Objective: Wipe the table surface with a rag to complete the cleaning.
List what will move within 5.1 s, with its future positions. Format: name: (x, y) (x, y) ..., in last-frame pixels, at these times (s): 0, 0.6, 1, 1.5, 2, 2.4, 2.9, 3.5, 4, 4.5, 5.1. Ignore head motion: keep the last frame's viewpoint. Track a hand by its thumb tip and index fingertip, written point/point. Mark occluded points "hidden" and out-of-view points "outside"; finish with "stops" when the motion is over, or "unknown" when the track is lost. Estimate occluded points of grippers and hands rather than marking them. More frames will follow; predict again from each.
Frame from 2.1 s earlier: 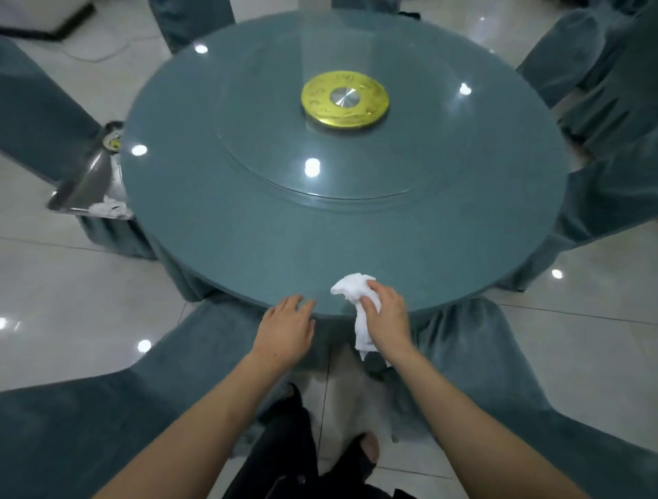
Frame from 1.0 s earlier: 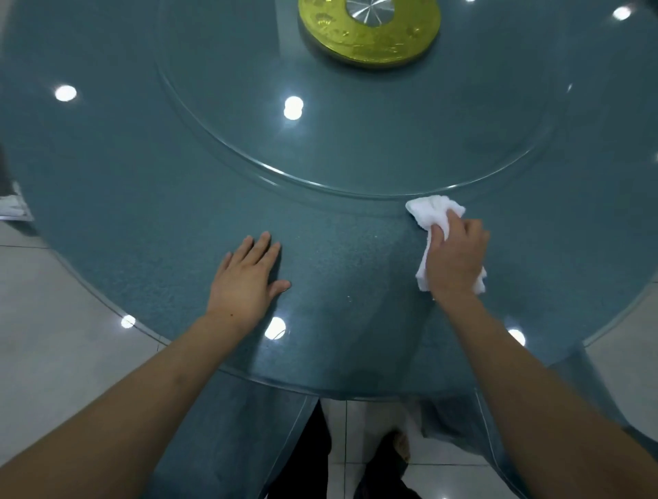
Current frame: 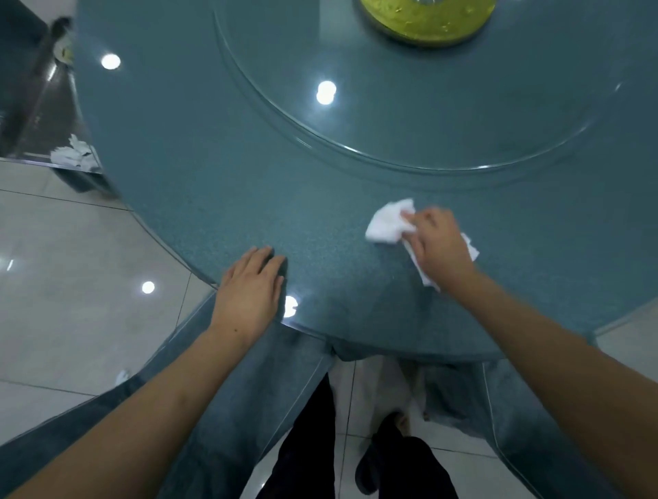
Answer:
white rag: (401, 229) (482, 241) (534, 287) (571, 285) (576, 253) (477, 239) (487, 204) (544, 188) (543, 247) (548, 281) (567, 291)
left hand: (275, 278)/(277, 260) (329, 314)/(327, 295) (365, 327)/(363, 307) (428, 335)/(419, 301) (451, 313)/(433, 276) (435, 277)/(412, 215) (441, 270)/(419, 205) (437, 266)/(417, 201) (477, 285)/(466, 251) (505, 317)/(486, 257) (502, 312)/(485, 257)
right hand: (407, 230)/(407, 210) (482, 249)/(491, 234) (540, 293)/(545, 273) (576, 296)/(584, 275) (583, 261)/(589, 240) (490, 242)/(491, 221) (501, 210)/(504, 191) (554, 194)/(558, 173) (555, 260)/(557, 233) (559, 294)/(561, 267) (566, 306)/(570, 284)

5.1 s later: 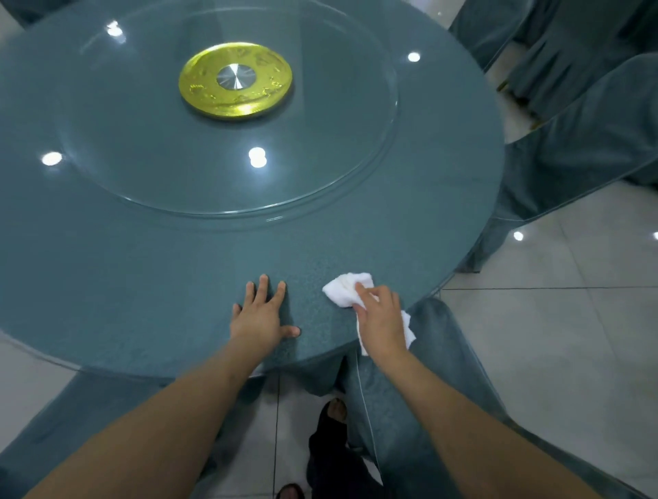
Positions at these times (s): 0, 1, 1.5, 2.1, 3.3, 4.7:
white rag: (356, 297) outside outside outside (543, 168) (414, 142)
left hand: (296, 326)/(280, 279) outside/(433, 494) outside outside (557, 203)/(526, 196) (430, 186)/(410, 184)
right hand: (358, 311)/(357, 290) outside outside outside (551, 163)/(532, 157) (421, 138)/(409, 132)

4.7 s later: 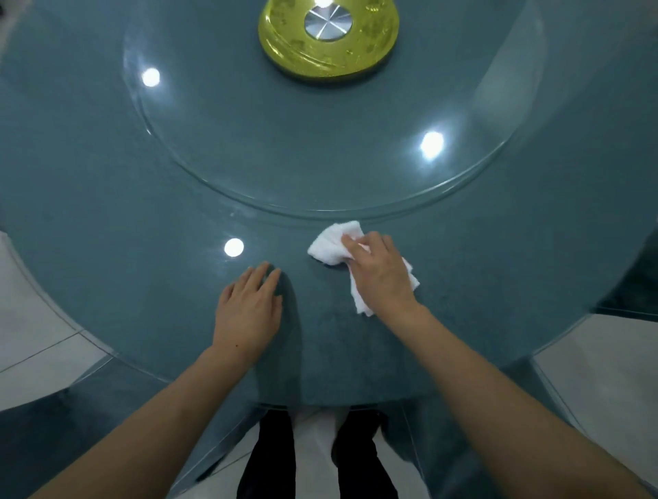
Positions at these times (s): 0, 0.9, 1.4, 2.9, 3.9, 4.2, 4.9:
white rag: (344, 250) (368, 233) (295, 243) (307, 300) (488, 314) (344, 351) (549, 260)
left hand: (279, 298)/(273, 272) (297, 302)/(286, 268) (195, 329)/(196, 307) (149, 353)/(155, 334) (270, 352)/(273, 333) (296, 340)/(299, 321) (394, 316)/(378, 262)
right hand: (359, 255)/(355, 235) (362, 252)/(366, 235) (296, 256)/(296, 236) (306, 313)/(314, 295) (489, 326)/(503, 311) (363, 361)/(353, 338) (556, 272)/(568, 256)

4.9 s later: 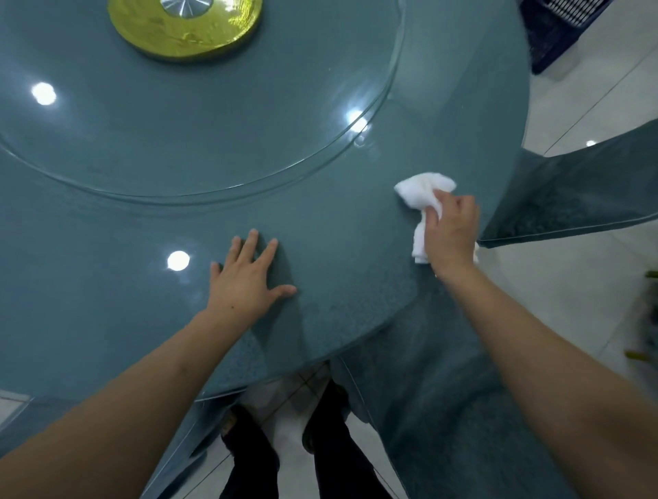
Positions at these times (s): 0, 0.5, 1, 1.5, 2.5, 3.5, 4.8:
white rag: (428, 202) (407, 143) (386, 135) (399, 148) (186, 423) outside outside
left hand: (294, 284)/(272, 235) (298, 282)/(274, 231) (295, 281)/(273, 231) (297, 278)/(274, 230) (111, 471)/(108, 427) outside outside
right hand: (434, 211)/(442, 195) (410, 149)/(414, 136) (391, 142)/(391, 131) (407, 151)/(408, 139) (204, 432)/(189, 421) outside outside

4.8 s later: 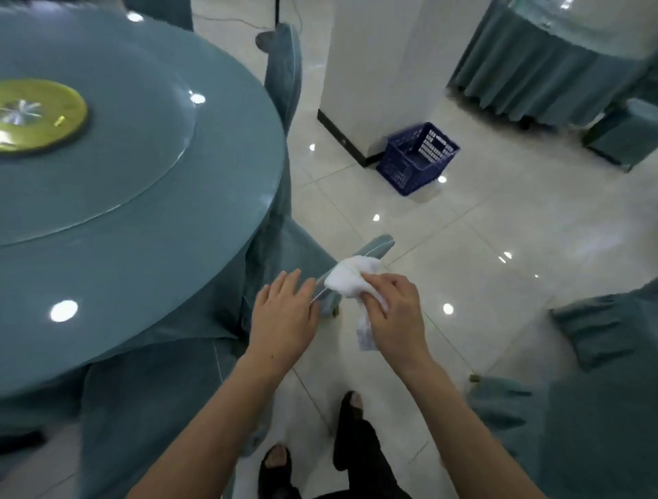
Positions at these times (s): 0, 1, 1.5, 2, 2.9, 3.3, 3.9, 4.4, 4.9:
white rag: (360, 287) (162, 252) (148, 210) (165, 191) (179, 183) (162, 232) (188, 238) (163, 249) (132, 264)
left hand: (312, 304)/(308, 283) (142, 291)/(130, 286) (110, 296)/(75, 281) (131, 261)/(101, 252) (159, 259)/(117, 246) (160, 259)/(117, 246) (152, 271)/(130, 260) (120, 323)/(101, 314) (108, 348)/(60, 334)
right hand: (366, 295)/(366, 278) (167, 248)/(162, 239) (147, 217)/(149, 206) (168, 189)/(167, 179) (182, 176)/(180, 176) (175, 232)/(159, 224) (200, 232)/(186, 223) (172, 242)/(160, 235) (141, 258)/(126, 253)

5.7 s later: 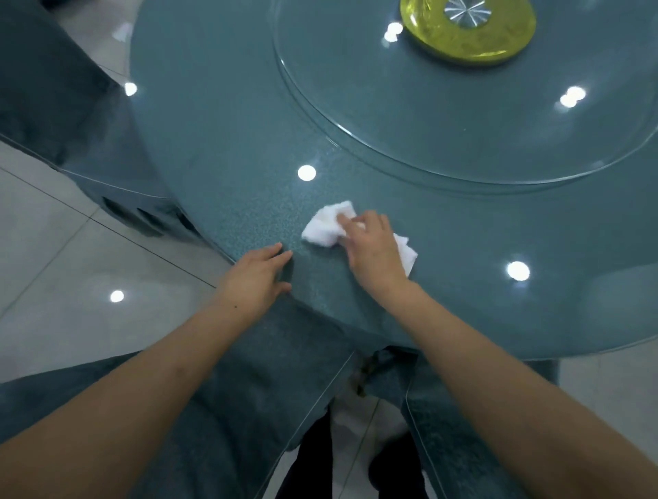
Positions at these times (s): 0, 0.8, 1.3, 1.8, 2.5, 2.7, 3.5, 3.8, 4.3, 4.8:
white rag: (339, 228) (386, 291) (426, 290) (389, 336) outside outside outside outside outside outside
left hand: (291, 286)/(288, 247) (283, 280)/(276, 239) (321, 298)/(319, 259) (319, 297)/(318, 272) (520, 373)/(513, 329) outside/(639, 386) outside outside outside outside
right hand: (354, 240)/(347, 217) (402, 294)/(395, 274) (435, 293)/(434, 274) (408, 347)/(398, 325) outside outside outside outside outside outside

